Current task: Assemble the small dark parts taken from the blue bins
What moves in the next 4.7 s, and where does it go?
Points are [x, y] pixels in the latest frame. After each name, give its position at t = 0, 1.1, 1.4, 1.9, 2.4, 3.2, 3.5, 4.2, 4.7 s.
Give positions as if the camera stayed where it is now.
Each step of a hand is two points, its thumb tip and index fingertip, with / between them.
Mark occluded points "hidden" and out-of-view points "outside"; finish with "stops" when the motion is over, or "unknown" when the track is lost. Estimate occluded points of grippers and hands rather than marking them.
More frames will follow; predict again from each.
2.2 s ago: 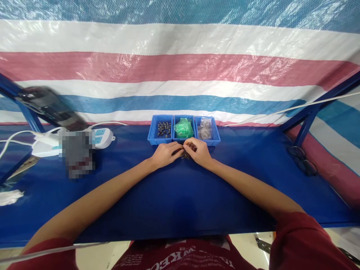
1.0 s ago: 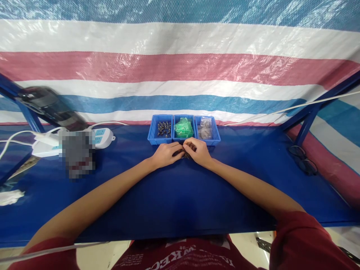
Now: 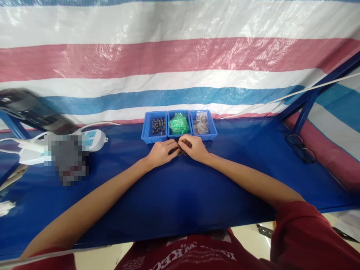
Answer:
left hand: [179, 149]/[179, 149] [176, 145]/[177, 141] [176, 144]/[177, 141] [175, 144]/[176, 141] [173, 144]/[175, 139] [175, 145]/[177, 140] [175, 145]/[177, 141] [173, 143]/[174, 140] [170, 142]/[174, 139]

